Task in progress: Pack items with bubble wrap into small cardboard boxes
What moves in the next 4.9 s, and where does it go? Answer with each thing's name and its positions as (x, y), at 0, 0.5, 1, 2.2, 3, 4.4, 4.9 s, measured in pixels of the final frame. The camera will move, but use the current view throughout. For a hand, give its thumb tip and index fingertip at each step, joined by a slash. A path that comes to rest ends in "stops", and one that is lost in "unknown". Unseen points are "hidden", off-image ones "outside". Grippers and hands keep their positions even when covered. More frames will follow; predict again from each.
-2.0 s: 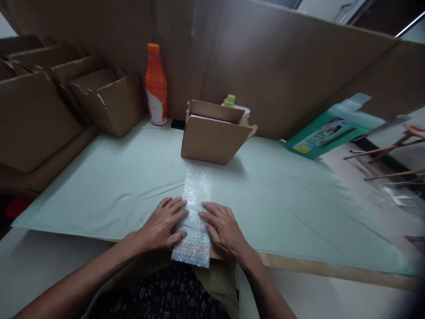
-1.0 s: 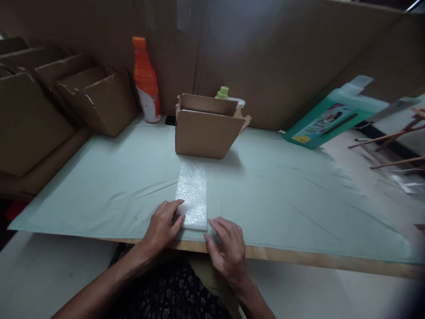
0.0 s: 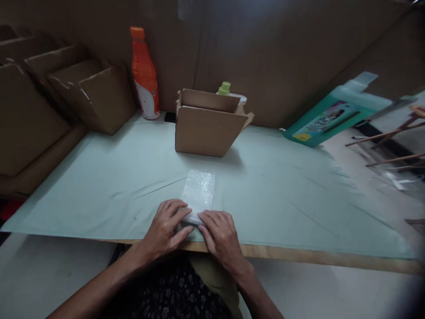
small open cardboard box with white item: (209, 125) (209, 125) (209, 125) (209, 152) (201, 162) (200, 168) (200, 169)
bubble wrap strip: (198, 198) (199, 196) (196, 224) (293, 193) (238, 143) (243, 144) (230, 149)
left hand: (188, 223)/(193, 211) (186, 205)/(185, 191) (197, 224)/(198, 213) (189, 157)/(186, 169) (186, 169)/(185, 170) (225, 156)/(226, 161) (214, 148)/(224, 156)
right hand: (202, 226)/(195, 218) (204, 214)/(200, 207) (217, 218)/(213, 201) (300, 192)/(307, 186) (248, 134)/(251, 121) (245, 149)/(251, 128) (231, 155)/(232, 155)

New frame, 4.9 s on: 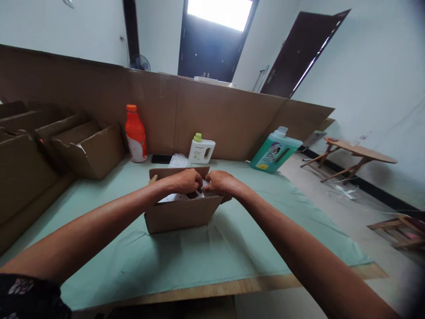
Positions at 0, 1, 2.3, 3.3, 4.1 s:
small open cardboard box with white item: (183, 206) (187, 199) (55, 201) (63, 180) (72, 178)
left hand: (193, 186)/(201, 191) (168, 216)/(156, 193) (58, 238)/(3, 235) (62, 229)/(44, 218) (76, 155)/(72, 153)
right hand: (206, 190)/(207, 190) (207, 211)/(211, 197) (94, 191)/(102, 166) (110, 266)/(104, 250) (132, 251)/(125, 254)

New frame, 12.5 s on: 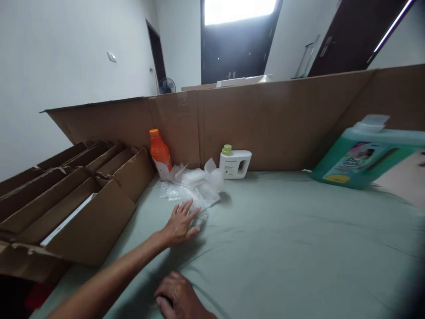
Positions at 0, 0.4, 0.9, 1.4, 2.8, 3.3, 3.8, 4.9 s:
small open cardboard box with white item: (90, 223) (90, 223) (90, 223) (90, 223) (80, 221) (141, 276) (193, 248) (227, 219)
bubble wrap sheet: hidden (194, 195) (194, 195) (194, 195) (194, 195) (194, 195) (194, 195) (165, 198)
left hand: (198, 227)/(198, 207) (186, 232)/(186, 219) (184, 234)/(183, 220) (204, 229)/(203, 214) (61, 236)/(68, 229) (68, 308)/(45, 264) (157, 273)/(155, 253) (151, 205)/(152, 202)

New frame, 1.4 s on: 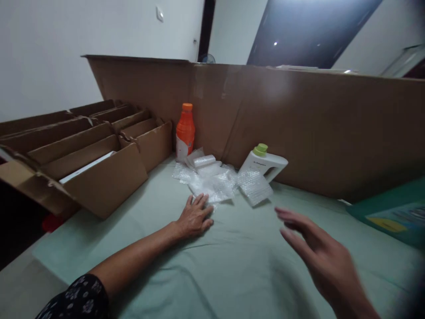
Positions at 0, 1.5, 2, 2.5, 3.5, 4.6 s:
small open cardboard box with white item: (105, 181) (97, 175) (140, 248) (200, 241) (241, 223) (234, 202)
bubble wrap sheet: (212, 186) (212, 186) (212, 186) (212, 186) (179, 180) (213, 287)
left hand: (212, 223)/(215, 208) (81, 183)/(88, 179) (77, 249)/(64, 204) (159, 248)/(159, 228) (166, 182)/(166, 180) (168, 287)/(164, 256)

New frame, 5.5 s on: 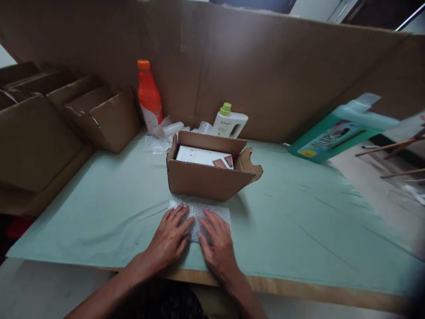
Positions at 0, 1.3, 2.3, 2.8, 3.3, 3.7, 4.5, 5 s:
bubble wrap sheet: (199, 220) (198, 233) (195, 231) (196, 230) (193, 240) (192, 227) (202, 250) (276, 137)
left hand: (185, 235)/(194, 221) (168, 225)/(167, 226) (176, 253)/(186, 239) (179, 237)/(180, 217) (181, 247)/(187, 234) (179, 230)/(177, 215) (198, 258)/(195, 252) (199, 162)/(203, 144)
right hand: (204, 232)/(198, 219) (219, 227)/(220, 226) (215, 273)/(222, 242) (208, 250)/(211, 232) (201, 252)/(196, 240) (199, 237)/(197, 225) (204, 259)/(199, 236) (280, 142)/(273, 132)

